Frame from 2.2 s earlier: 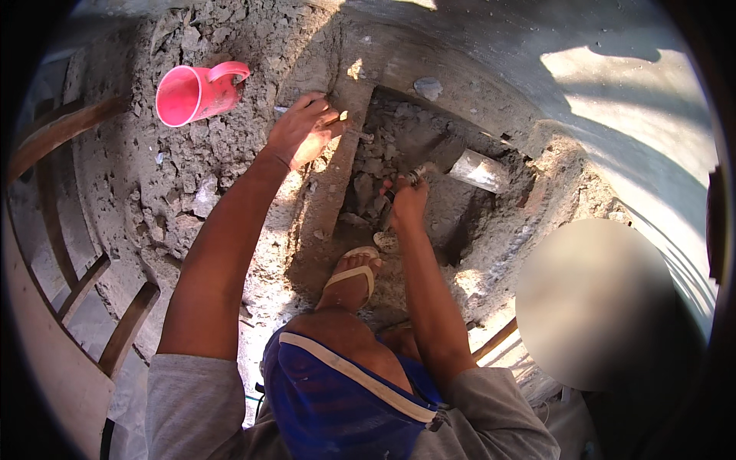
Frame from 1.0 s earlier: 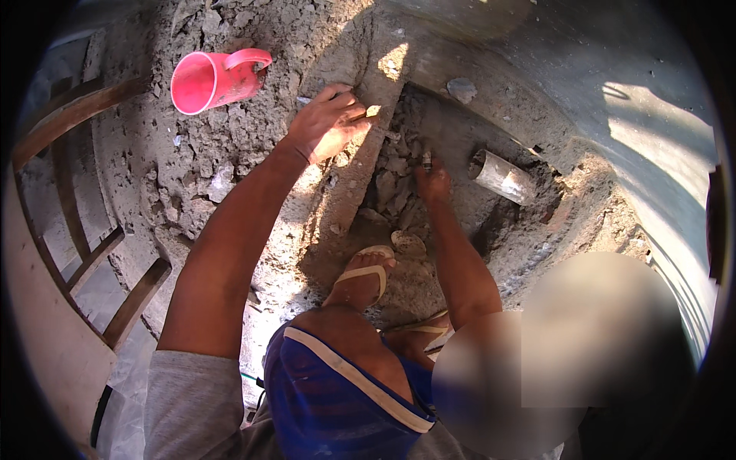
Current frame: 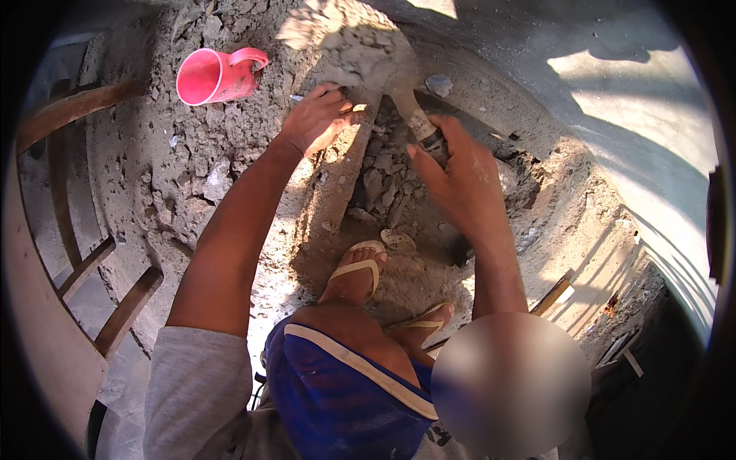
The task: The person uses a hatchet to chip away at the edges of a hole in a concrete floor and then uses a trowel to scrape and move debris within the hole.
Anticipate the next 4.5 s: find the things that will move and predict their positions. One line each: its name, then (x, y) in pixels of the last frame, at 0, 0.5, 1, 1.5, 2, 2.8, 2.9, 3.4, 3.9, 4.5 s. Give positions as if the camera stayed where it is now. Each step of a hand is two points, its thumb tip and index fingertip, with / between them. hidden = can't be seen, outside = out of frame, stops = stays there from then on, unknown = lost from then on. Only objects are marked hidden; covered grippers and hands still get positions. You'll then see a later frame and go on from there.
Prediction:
metal trowel with wooden handle: (397, 87) (441, 179) (403, 156) (405, 164) (405, 86) (409, 149) (406, 149) (404, 152) (410, 171) (400, 160)
right hand: (421, 155)/(433, 137) (428, 212)/(438, 210) (402, 182)/(410, 168) (405, 201)/(407, 192) (427, 148)/(440, 129) (409, 180)/(422, 165) (405, 179)/(420, 163) (405, 171)/(415, 159) (407, 203)/(421, 187) (401, 186)/(409, 171)

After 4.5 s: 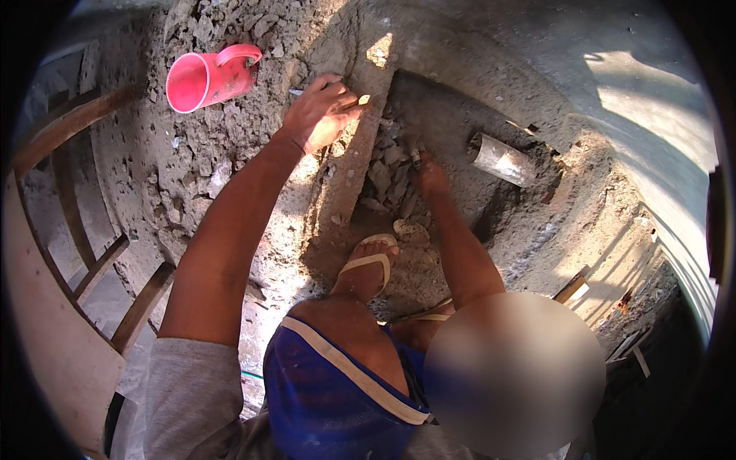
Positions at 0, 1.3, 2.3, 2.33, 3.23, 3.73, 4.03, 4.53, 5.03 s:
metal trowel with wooden handle: (414, 146) (456, 128) (408, 146) (409, 147) (448, 115) (446, 132) (443, 136) (435, 121) (430, 128)
left hand: (347, 117)/(360, 107) (346, 109)/(368, 101) (352, 105)/(365, 100) (350, 105)/(365, 100) (347, 110)/(360, 104) (350, 104)/(368, 100) (345, 105)/(346, 93) (357, 107)/(354, 95) (349, 112)/(357, 103)
right hand: (416, 174)/(424, 157) (448, 187)/(460, 183) (413, 179)/(420, 167) (413, 181)/(419, 168) (449, 175)/(465, 169) (439, 164)/(450, 159) (442, 168)/(450, 159) (441, 145)/(445, 134) (441, 140)/(441, 133)

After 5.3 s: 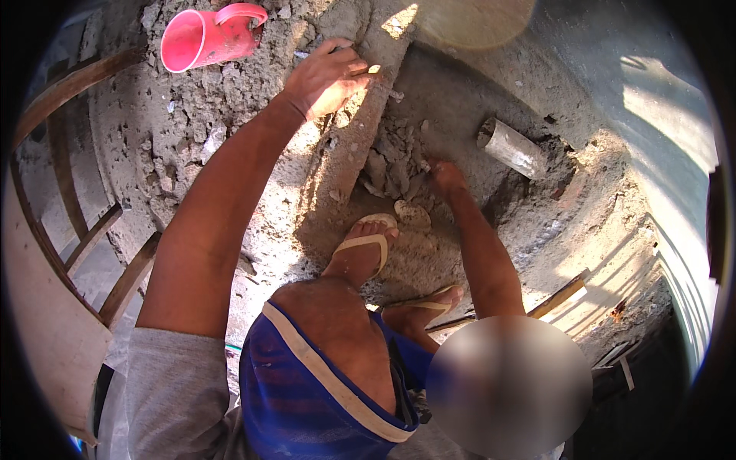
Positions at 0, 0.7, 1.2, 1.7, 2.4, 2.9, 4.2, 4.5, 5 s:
metal trowel with wooden handle: (416, 158) (462, 156) (465, 56) (460, 187) (422, 161) (464, 167) (467, 117) (440, 122) (421, 163)
left hand: (358, 82)/(364, 75) (362, 81)/(370, 75) (352, 71)/(372, 66) (349, 70)/(358, 60) (361, 74)/(371, 63) (358, 76)/(369, 68) (359, 78)/(368, 65) (351, 75)/(361, 63) (363, 79)/(371, 67)
right hand: (435, 171)/(434, 159) (466, 199)/(473, 179) (458, 110)/(477, 104) (463, 218)/(470, 211) (427, 184)/(430, 173) (472, 208)/(476, 196) (463, 142)/(471, 137) (450, 145)/(452, 137) (431, 174)/(427, 161)

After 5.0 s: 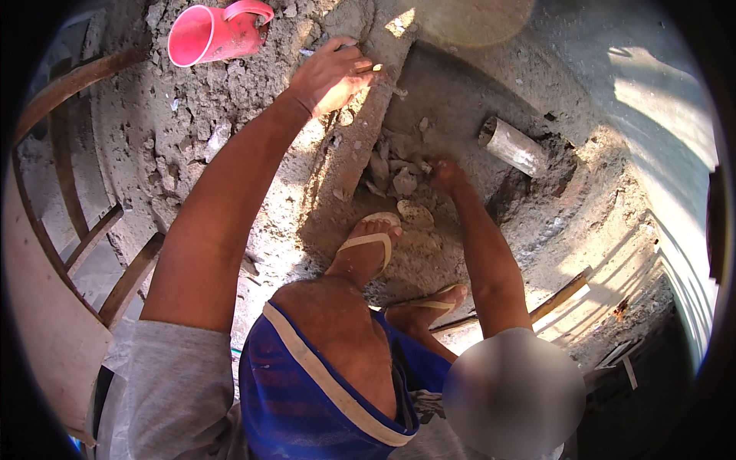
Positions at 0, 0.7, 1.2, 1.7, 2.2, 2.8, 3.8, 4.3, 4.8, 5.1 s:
metal trowel with wooden handle: (421, 163) (437, 173) (427, 51) (467, 176) (455, 204) (409, 166) (452, 98) (475, 137) (436, 134) (414, 165)
left hand: (362, 79)/(370, 67) (365, 73)/(366, 62) (358, 77)/(355, 69) (367, 76)/(375, 69) (350, 75)/(361, 61) (359, 78)/(370, 67) (356, 79)/(361, 75) (363, 81)/(377, 77) (353, 81)/(366, 68) (357, 79)/(368, 66)
right hand: (430, 174)/(427, 161) (452, 201)/(453, 195) (452, 125)/(470, 107) (467, 208)/(477, 200) (464, 217)/(463, 209) (417, 181)/(422, 169) (477, 158)/(484, 137) (463, 175)/(476, 171) (436, 157)/(444, 147) (426, 184)/(427, 169)

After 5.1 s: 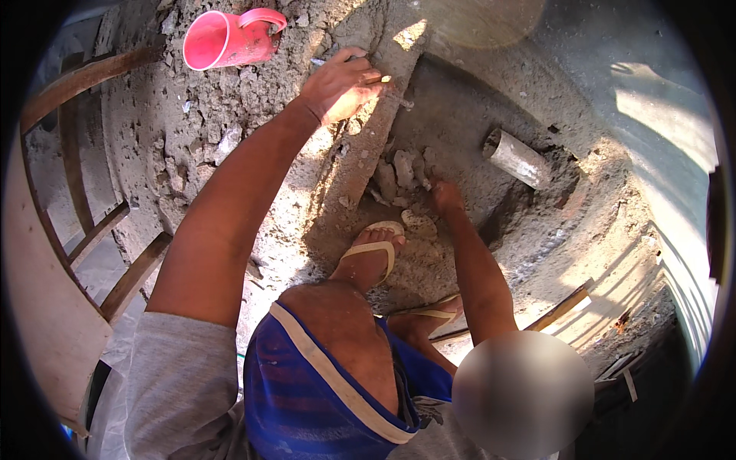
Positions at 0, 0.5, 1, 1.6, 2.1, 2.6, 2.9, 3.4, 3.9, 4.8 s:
metal trowel with wooden handle: (421, 175) (425, 178) (481, 198) (473, 151) (448, 121) (438, 170) (464, 164) (415, 180) (430, 191) (501, 215)
right hand: (433, 194)/(434, 179) (433, 204)/(436, 188) (486, 235)/(492, 216) (466, 183)/(478, 177) (444, 148)/(451, 141) (453, 195)/(451, 182) (461, 196)/(468, 187) (422, 199)/(424, 177) (439, 218)/(441, 203) (502, 238)/(506, 234)

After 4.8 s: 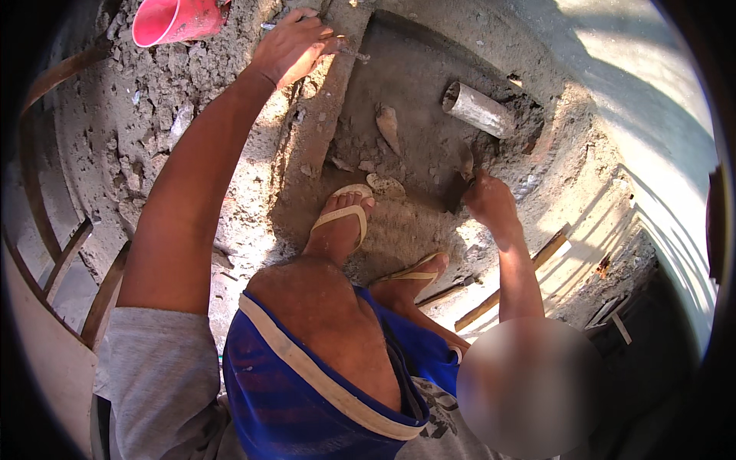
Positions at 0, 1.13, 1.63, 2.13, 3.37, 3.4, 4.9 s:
metal trowel with wooden handle: (468, 164) (399, 162) (441, 171) (436, 186) (386, 164) (386, 164) (393, 142)
left hand: (320, 42)/(328, 35) (303, 50)/(319, 38) (307, 50)/(327, 36) stops
right hand: (472, 187)/(476, 183) (399, 184)/(402, 180) (416, 178)/(417, 180) (413, 177)/(409, 178) (394, 186)/(397, 180) (393, 186)/(396, 180) (409, 161)/(408, 149)

